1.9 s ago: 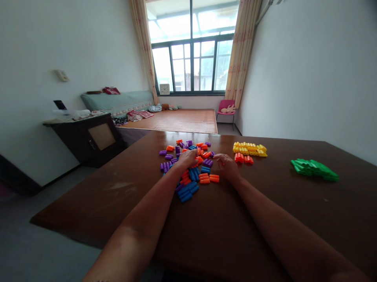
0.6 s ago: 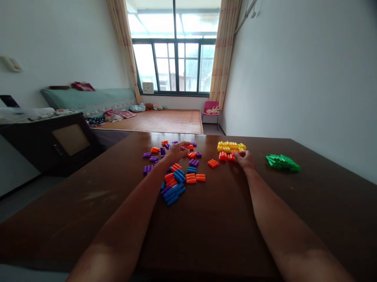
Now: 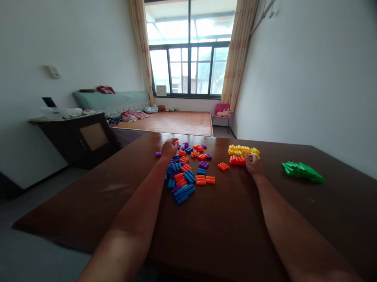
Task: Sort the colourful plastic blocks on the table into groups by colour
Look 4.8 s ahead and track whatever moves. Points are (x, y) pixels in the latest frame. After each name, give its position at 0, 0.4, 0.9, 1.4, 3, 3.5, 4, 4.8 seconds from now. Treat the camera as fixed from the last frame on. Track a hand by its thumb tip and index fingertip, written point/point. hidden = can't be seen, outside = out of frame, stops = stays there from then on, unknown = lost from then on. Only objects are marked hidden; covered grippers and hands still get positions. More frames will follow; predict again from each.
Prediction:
orange plastic block: (176, 143) (184, 146) (196, 150) (210, 155) hidden (251, 162) stops
orange plastic block: hidden hidden hidden hidden (204, 152) (210, 157) (212, 163) (215, 155)
left hand: (176, 145)/(178, 140) (175, 150)/(177, 146) (181, 157)/(183, 153) (211, 157)/(207, 152) (205, 154)/(205, 158) (208, 152)/(209, 153) (210, 159)/(213, 158) (213, 158)/(213, 160)
right hand: (247, 155)/(248, 157) (250, 154)/(252, 152) (249, 155)/(249, 147) (207, 161)/(206, 151) (241, 152)/(237, 147) (220, 155)/(219, 151) (230, 154)/(227, 149) (211, 158)/(209, 151)

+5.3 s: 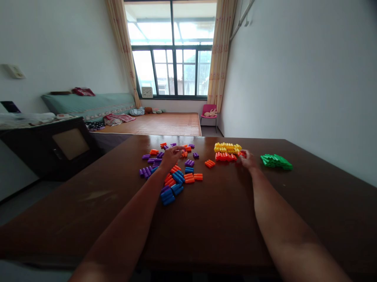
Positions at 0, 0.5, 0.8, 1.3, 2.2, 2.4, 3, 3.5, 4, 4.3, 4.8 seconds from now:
orange plastic block: (242, 154) (237, 154) (234, 157) (234, 157) hidden hidden hidden hidden hidden hidden hidden
orange plastic block: (184, 154) (184, 154) (184, 154) (184, 155) (196, 149) (201, 153) (241, 157) (240, 160) stops
orange plastic block: hidden hidden hidden hidden hidden hidden (184, 148) (184, 148) (186, 147) (188, 152) (193, 155)
left hand: (184, 152)/(185, 149) (172, 148)/(172, 146) (160, 148)/(161, 146) (187, 153)/(186, 150) (197, 153)/(199, 150) (206, 156)/(205, 156) (179, 150)/(178, 148) (161, 145)/(162, 144) (188, 145)/(187, 144) (185, 151)/(186, 148) (195, 159)/(190, 158)
right hand: (238, 152)/(237, 150) (233, 157)/(234, 151) (234, 154)/(235, 152) (239, 152)/(238, 149) (222, 150)/(220, 146) (200, 157)/(196, 148) (240, 155)/(244, 157) (249, 154)/(247, 154) (246, 156)/(245, 153) (245, 152)/(243, 149) (197, 161)/(195, 153)

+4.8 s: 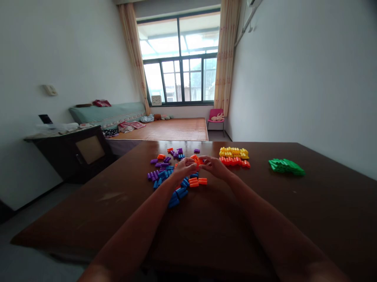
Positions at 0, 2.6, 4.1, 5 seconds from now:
orange plastic block: (196, 160) (245, 163) hidden hidden
orange plastic block: (170, 150) (177, 150) (253, 165) (253, 165)
left hand: (198, 164)/(194, 162) (175, 151)/(176, 145) (158, 155)/(159, 154) (164, 158)/(163, 152)
right hand: (200, 165)/(198, 157) (249, 154)/(249, 150) (266, 160)/(266, 154) unknown

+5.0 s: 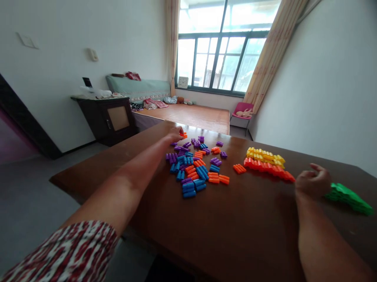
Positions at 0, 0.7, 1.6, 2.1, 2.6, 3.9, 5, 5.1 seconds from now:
orange plastic block: (183, 135) (280, 153) (294, 175) stops
orange plastic block: (216, 150) (216, 150) (216, 149) (217, 148) (235, 165) (250, 170) (255, 171) (254, 171)
left hand: (184, 141)/(185, 136) (224, 159)/(221, 155) unknown

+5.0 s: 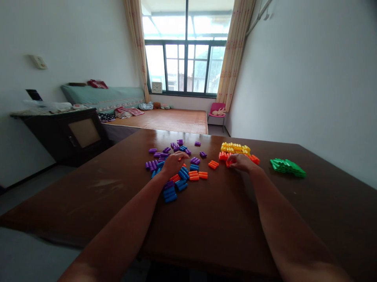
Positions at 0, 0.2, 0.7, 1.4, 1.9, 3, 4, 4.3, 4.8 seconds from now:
orange plastic block: (213, 164) (213, 164) (222, 162) (232, 164) (232, 164) (232, 164) hidden hidden hidden
orange plastic block: (194, 175) (194, 175) (194, 175) (196, 176) (223, 160) hidden hidden hidden hidden
orange plastic block: hidden hidden hidden hidden (178, 166) (242, 160) (240, 168) stops
orange plastic block: hidden hidden hidden hidden hidden hidden (181, 163) (183, 163) (202, 159)
left hand: (183, 159)/(189, 159) (183, 159)/(189, 160) (176, 158)/(182, 157) (179, 169)/(183, 166) (179, 173)/(181, 164) (190, 157)/(190, 155) (178, 162)/(185, 158) (181, 166)/(187, 161) (196, 167)/(199, 155)
right hand: (231, 166)/(228, 164) (226, 165)/(223, 160) (220, 164)/(218, 161) (196, 181)/(195, 172) (221, 156)/(223, 156) (237, 160)/(240, 159) (207, 161)/(210, 164) (204, 163)/(207, 166) (206, 157)/(204, 155)

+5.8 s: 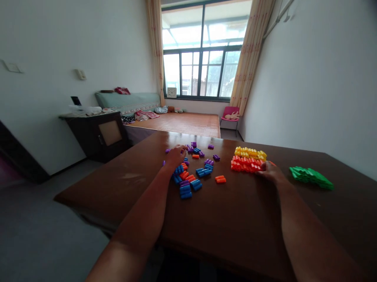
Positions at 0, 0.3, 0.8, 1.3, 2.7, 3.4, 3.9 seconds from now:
orange plastic block: (184, 166) (184, 164) (203, 159) (259, 161) hidden hidden hidden
orange plastic block: hidden hidden hidden hidden (189, 166) (251, 159) hidden
left hand: (185, 151)/(188, 150) (186, 169)/(183, 165) (206, 162)/(206, 159) (204, 159)/(205, 158) (190, 171)/(195, 166) (206, 168)/(210, 164) (200, 169)/(198, 169)
right hand: (256, 173)/(261, 169) (256, 164)/(261, 165) (215, 163)/(213, 161) (258, 160)/(259, 158) (234, 158)/(234, 159) (245, 159)/(247, 158) (223, 173)/(223, 172)

